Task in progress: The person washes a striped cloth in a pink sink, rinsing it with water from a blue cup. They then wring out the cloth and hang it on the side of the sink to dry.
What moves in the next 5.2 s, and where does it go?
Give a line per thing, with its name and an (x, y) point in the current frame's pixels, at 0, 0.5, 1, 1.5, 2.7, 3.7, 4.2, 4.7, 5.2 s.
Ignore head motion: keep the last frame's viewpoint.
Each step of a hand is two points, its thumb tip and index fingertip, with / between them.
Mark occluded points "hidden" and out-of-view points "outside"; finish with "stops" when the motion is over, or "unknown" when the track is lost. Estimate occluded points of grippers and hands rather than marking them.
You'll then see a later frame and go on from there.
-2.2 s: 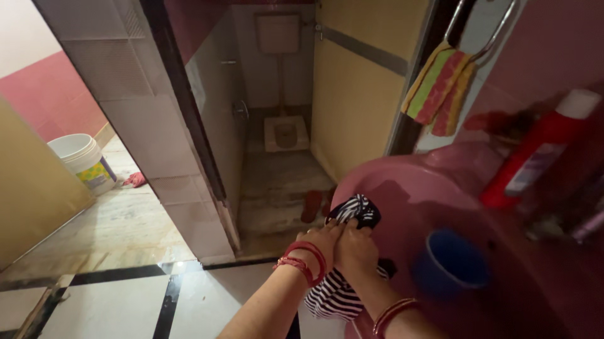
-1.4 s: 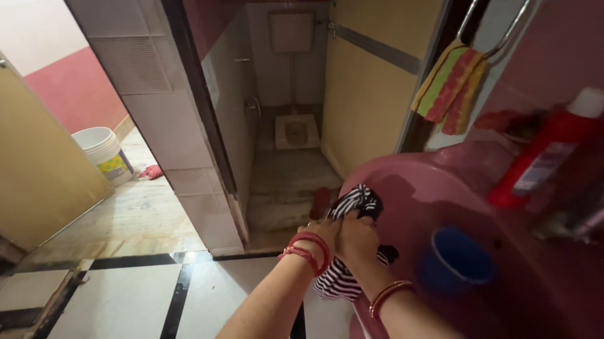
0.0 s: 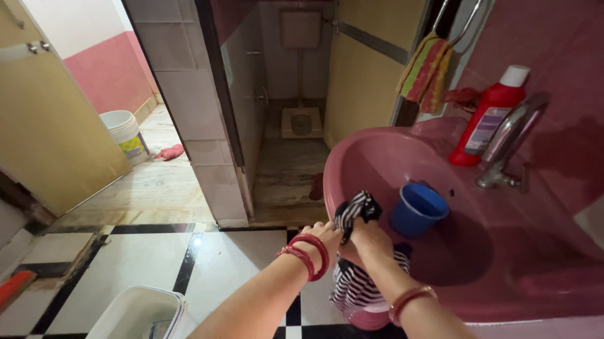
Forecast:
black and white striped cloth: (362, 252) (373, 272) (431, 294) (457, 293) (444, 299) (540, 293) (514, 297) (568, 285) (477, 284)
left hand: (327, 256)/(338, 237) (340, 259)/(345, 252) (394, 284)/(398, 279) (407, 297)/(409, 279) (430, 292)/(423, 275) (550, 338)/(544, 280) (561, 307)/(536, 259) (593, 283)/outside (488, 287)/(482, 266)
right hand: (340, 242)/(357, 224) (348, 271)/(358, 247) (417, 299)/(424, 269) (448, 305)/(453, 268) (446, 332)/(433, 296) (516, 299)/(528, 291) (505, 282)/(537, 265) (571, 261)/outside (460, 267)/(492, 256)

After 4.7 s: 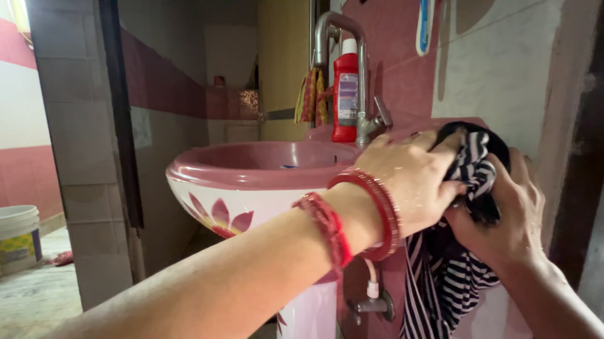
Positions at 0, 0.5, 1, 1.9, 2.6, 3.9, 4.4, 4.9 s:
black and white striped cloth: (458, 221) (326, 213) (401, 220) (413, 218) (262, 209) (415, 233) (299, 249) (281, 274)
left hand: (461, 183)/(453, 141) (315, 182)/(304, 156) (393, 197)/(384, 172) (372, 254)/(393, 225) (195, 241)/(206, 210) (375, 285)/(376, 263) (281, 286)/(257, 221) (267, 287)/(267, 264)
right hand: (452, 196)/(469, 156) (318, 217)/(340, 176) (385, 226)/(401, 183) (350, 254)/(395, 216) (231, 268)/(241, 228) (384, 273)/(399, 228) (302, 277)/(290, 236) (281, 282)/(292, 271)

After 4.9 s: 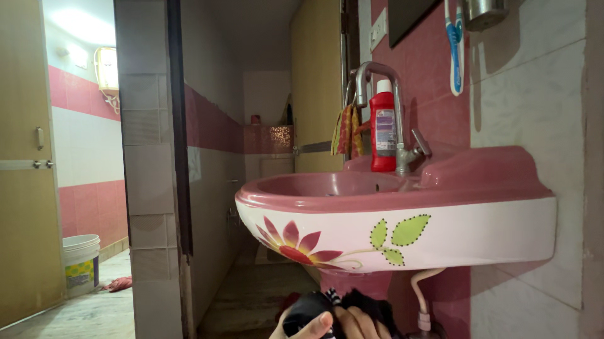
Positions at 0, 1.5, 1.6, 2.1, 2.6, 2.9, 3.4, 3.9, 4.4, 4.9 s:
black and white striped cloth: (330, 311) (359, 307) (351, 304) (334, 274) (333, 282) (337, 281) (309, 318) (316, 336) (317, 338) (330, 330)
left hand: (317, 325)/(314, 301) (351, 300)/(353, 284) (337, 290)/(345, 279) (331, 282)/(326, 229) (325, 289)/(331, 236) (330, 284)/(337, 230) (334, 287)/(345, 222) (339, 280)/(353, 230) (349, 275)/(376, 225) (336, 279)/(354, 229)
right hand: (332, 319)/(342, 307) (388, 288)/(372, 250) (394, 285)/(373, 251) (384, 286)/(365, 250) (375, 289)/(362, 254) (372, 282)/(357, 254) (376, 277)/(360, 252) (359, 275)/(350, 264) (381, 276)/(376, 268) (369, 273)/(358, 262)

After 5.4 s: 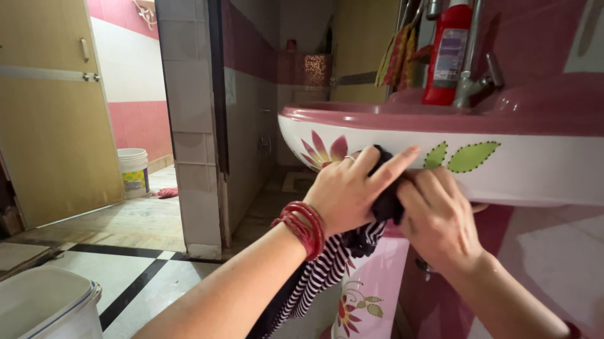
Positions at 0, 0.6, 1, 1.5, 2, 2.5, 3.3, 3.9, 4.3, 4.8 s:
black and white striped cloth: (351, 240) (384, 247) (372, 239) (368, 221) (357, 229) (377, 226) (379, 231) (387, 230) (388, 231) (392, 231)
left hand: (386, 203)/(413, 144) (388, 223)/(423, 176) (363, 219)/(395, 163) (368, 192)/(394, 137) (375, 187)/(392, 135) (393, 183)/(425, 123) (411, 177)/(447, 127) (407, 181)/(448, 138) (400, 183)/(451, 138) (411, 182)/(455, 135)
right hand: (413, 203)/(401, 188) (440, 212)/(434, 183) (442, 230)/(442, 203) (444, 196)/(444, 172) (406, 201)/(395, 179) (447, 180)/(446, 157) (439, 207)/(438, 183) (450, 179)/(460, 178) (444, 182)/(448, 177) (453, 181)/(457, 176)

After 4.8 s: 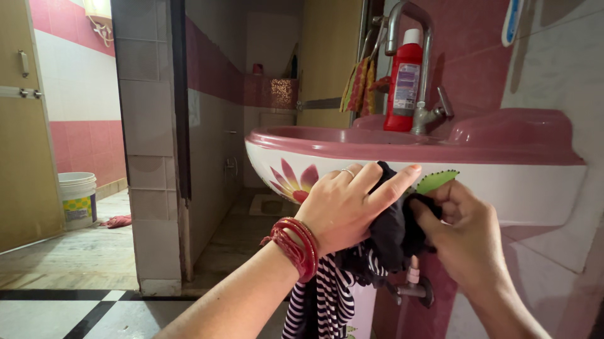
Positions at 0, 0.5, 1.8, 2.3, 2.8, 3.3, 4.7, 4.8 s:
black and white striped cloth: (361, 256) (356, 258) (306, 238) (330, 245) (438, 256) (471, 268) (527, 305) (516, 308)
left hand: (377, 207)/(414, 164) (374, 208)/(413, 161) (295, 177)/(297, 124) (329, 175)/(329, 115) (473, 186)/(504, 131) (504, 183)/(550, 141) (491, 261)/(513, 238) (483, 265)/(498, 245)
right hand: (414, 205)/(418, 200) (412, 207)/(423, 203) (281, 205)/(302, 151) (324, 197)/(341, 148) (425, 212)/(486, 160) (476, 217)/(527, 173) (538, 259)/(531, 229) (530, 260)/(526, 234)

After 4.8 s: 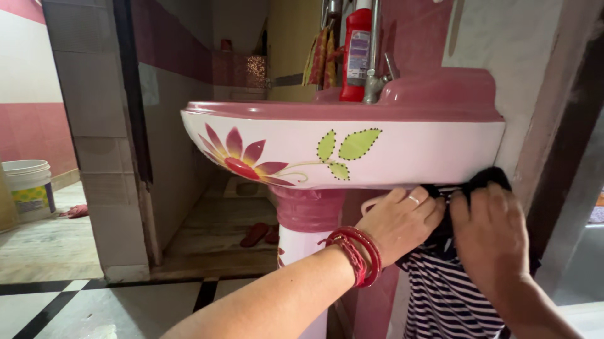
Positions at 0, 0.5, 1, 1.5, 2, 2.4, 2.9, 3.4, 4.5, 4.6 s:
black and white striped cloth: (448, 262) (394, 281) (330, 255) (327, 257) (313, 261) (334, 246) (300, 244) (274, 253) (307, 269) (308, 266)
left hand: (421, 225)/(435, 205) (368, 242)/(374, 231) (321, 232)/(317, 227) (290, 256)/(287, 245) (325, 233)/(318, 205) (284, 196)/(277, 182) (291, 196)/(293, 185) (279, 213)/(275, 196) (303, 232)/(323, 201) (304, 230)/(323, 200)
right hand: (463, 218)/(461, 194) (411, 265)/(408, 240) (354, 225)/(357, 209) (366, 247)/(360, 240) (322, 250)/(338, 220) (350, 188)/(370, 185) (304, 212)/(319, 196) (278, 227)/(276, 208) (329, 219)/(345, 205) (337, 214)/(355, 203)

